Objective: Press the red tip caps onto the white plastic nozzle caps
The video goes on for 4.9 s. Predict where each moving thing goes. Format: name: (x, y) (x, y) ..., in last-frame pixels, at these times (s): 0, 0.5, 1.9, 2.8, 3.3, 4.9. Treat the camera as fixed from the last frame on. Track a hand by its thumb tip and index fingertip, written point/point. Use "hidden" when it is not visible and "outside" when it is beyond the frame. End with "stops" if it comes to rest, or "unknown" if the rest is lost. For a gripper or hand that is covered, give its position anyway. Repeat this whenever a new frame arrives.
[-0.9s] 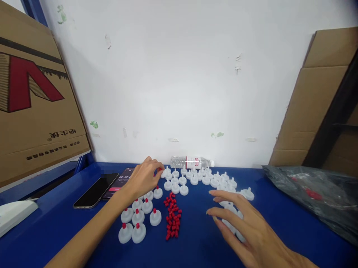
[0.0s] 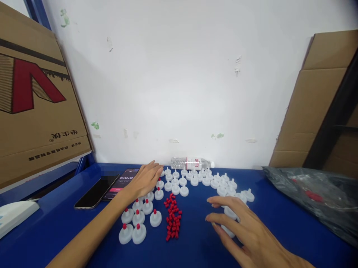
white nozzle cap: hidden hidden (212, 218) (212, 213) (213, 212) (155, 237)
left hand: (163, 168)/(165, 171) (164, 168)/(165, 177) (181, 207)/(181, 209) (202, 213)/(210, 212) (202, 211)/(211, 210) (164, 228)/(159, 225)
right hand: (222, 224)/(209, 220) (221, 224)/(208, 220) (216, 227)/(206, 222) (218, 222)/(210, 204) (218, 222)/(213, 205) (221, 221)/(207, 207)

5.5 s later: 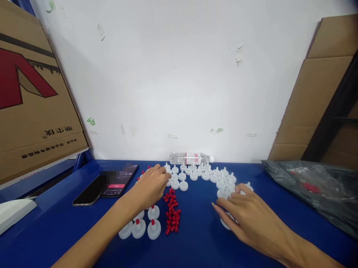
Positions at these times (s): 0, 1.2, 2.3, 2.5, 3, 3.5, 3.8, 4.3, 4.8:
white nozzle cap: (227, 220) (211, 216) (217, 213) (217, 214) (220, 215) (167, 193) (159, 197) (160, 198) (153, 201)
left hand: (164, 180)/(169, 184) (171, 191)/(172, 195) (206, 210)/(214, 208) (205, 210)/(210, 220) (210, 210)/(215, 229) (173, 183)/(165, 191) (165, 189)/(157, 197) (158, 193)/(157, 200) (152, 197)/(152, 200)
right hand: (218, 205)/(222, 214) (217, 222)/(204, 213) (221, 220)/(212, 204) (224, 222)/(218, 214) (227, 223)/(223, 222) (241, 227)/(224, 225) (238, 231)/(219, 231) (233, 231)/(216, 230) (231, 229)/(215, 230)

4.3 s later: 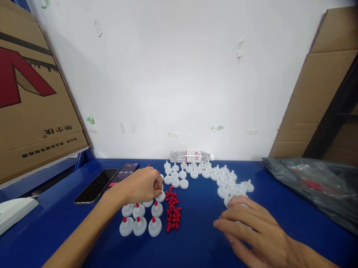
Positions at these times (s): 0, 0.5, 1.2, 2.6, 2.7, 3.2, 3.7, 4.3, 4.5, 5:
white nozzle cap: (160, 196) (154, 200) hidden (154, 198) stops
white nozzle cap: (168, 179) (168, 179) (168, 179) (170, 177) (175, 170) (214, 214) (213, 214) (212, 214) (212, 214) (215, 211)
red tip cap: hidden hidden hidden hidden hidden hidden hidden hidden (177, 194) (202, 206)
white nozzle cap with red tip: (157, 209) (157, 209) (149, 212) stops
left hand: (158, 191)/(157, 198) (152, 195)/(153, 198) (166, 206)/(156, 207) (169, 174)/(174, 175) (177, 177)/(180, 178) (209, 214)/(212, 215) (158, 193)/(160, 193) (163, 195)/(165, 197) (179, 198)/(178, 200) (203, 210)/(207, 211)
right hand: (234, 228)/(217, 228) (231, 227)/(215, 227) (230, 228)/(214, 227) (227, 225)/(212, 223) (225, 220)/(210, 216) (210, 222)/(205, 206) (213, 217)/(202, 205) (213, 220)/(203, 198) (212, 219)/(204, 199) (214, 216)/(213, 208)

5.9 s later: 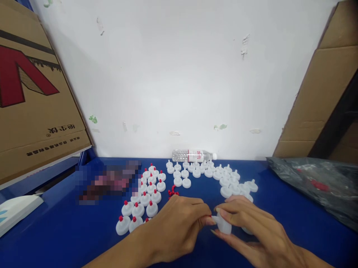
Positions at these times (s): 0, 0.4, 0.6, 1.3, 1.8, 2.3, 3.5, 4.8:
white nozzle cap: (223, 222) (222, 217) (189, 171) (163, 167) (165, 168) stops
red tip cap: (210, 218) (209, 214) (179, 170) (160, 162) hidden hidden hidden (165, 164)
white nozzle cap: (178, 182) (178, 182) (178, 182) (178, 182) (178, 182) (178, 182) (216, 208) (219, 209)
left hand: (209, 219)/(205, 234) (212, 213)/(209, 229) (183, 169)/(185, 170) (159, 164)/(164, 166) (167, 164)/(169, 166) (176, 178)/(180, 182) (182, 202)/(180, 206) (203, 202)/(210, 207)
right hand: (226, 225)/(220, 219) (220, 225)/(214, 212) (226, 214)/(212, 191) (235, 222)/(217, 217) (227, 208)/(215, 203) (226, 212)/(214, 209) (221, 215)/(211, 198) (223, 216)/(211, 197)

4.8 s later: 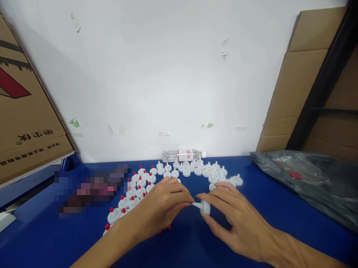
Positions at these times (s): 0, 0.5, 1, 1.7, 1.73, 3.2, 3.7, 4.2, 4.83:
white nozzle cap: (204, 207) (203, 205) (205, 210) (202, 207) (200, 205) (147, 162) hidden hidden hidden
left hand: (190, 202)/(196, 206) (193, 204)/(199, 204) (190, 204)/(189, 212) (192, 202)/(195, 205) (190, 199)/(194, 201) (138, 166)/(146, 166) (147, 172)/(153, 173) (152, 167)/(158, 166) (146, 173)/(157, 169)
right hand: (208, 213)/(197, 196) (207, 212)/(195, 194) (209, 217)/(197, 196) (206, 216)/(195, 193) (205, 216)/(195, 192) (209, 219)/(196, 219) (208, 220)/(194, 218) (209, 219)/(192, 215) (210, 218)/(195, 218)

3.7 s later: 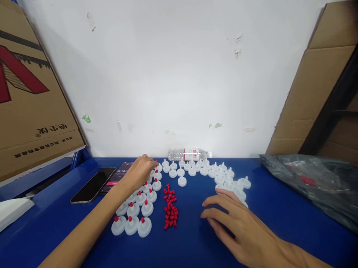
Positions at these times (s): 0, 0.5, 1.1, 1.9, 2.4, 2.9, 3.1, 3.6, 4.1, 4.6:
white nozzle cap: (182, 182) (182, 182) (182, 182) (184, 182) (193, 197) (208, 216) (208, 216) (208, 217) (209, 227) (206, 222)
left hand: (154, 168)/(159, 170) (158, 164)/(164, 164) (152, 170)/(162, 166) (179, 185)/(184, 174) (190, 196)/(191, 196) (185, 216)/(188, 213) (171, 224)/(179, 227) (179, 224)/(183, 227) (199, 224)/(206, 223) (200, 220)/(202, 231)
right hand: (215, 219)/(200, 216) (215, 219)/(199, 213) (216, 218)/(202, 216) (215, 219)/(200, 216) (214, 222)/(197, 211) (212, 227)/(199, 227) (212, 227)/(199, 227) (212, 228)/(199, 229) (214, 238)/(206, 244) (217, 232)/(212, 241)

